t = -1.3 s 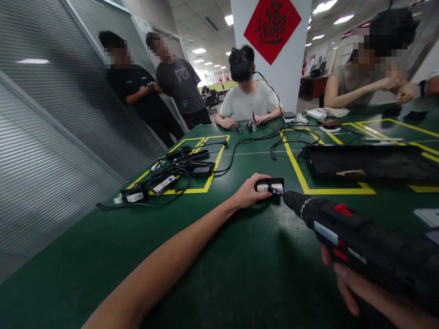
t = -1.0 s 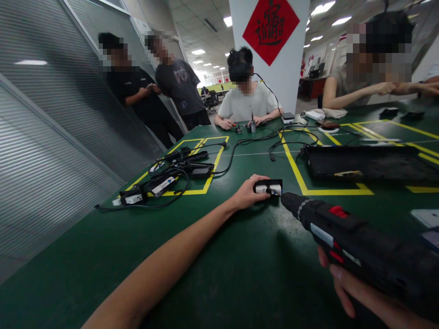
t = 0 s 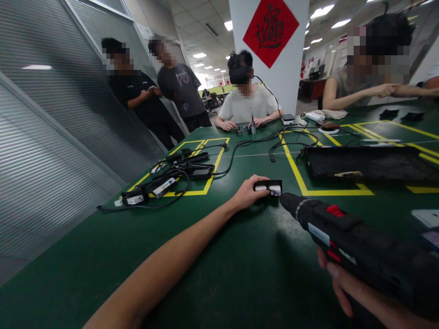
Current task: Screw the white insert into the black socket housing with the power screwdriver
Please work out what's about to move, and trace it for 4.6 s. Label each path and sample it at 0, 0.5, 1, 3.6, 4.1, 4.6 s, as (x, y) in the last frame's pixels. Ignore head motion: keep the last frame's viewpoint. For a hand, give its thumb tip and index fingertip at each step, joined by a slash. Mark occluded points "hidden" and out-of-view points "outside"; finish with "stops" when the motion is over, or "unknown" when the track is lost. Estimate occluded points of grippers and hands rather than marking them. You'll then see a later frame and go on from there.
right hand: (328, 262)/(331, 277) (323, 259)/(320, 264) (325, 260)/(340, 287) unknown

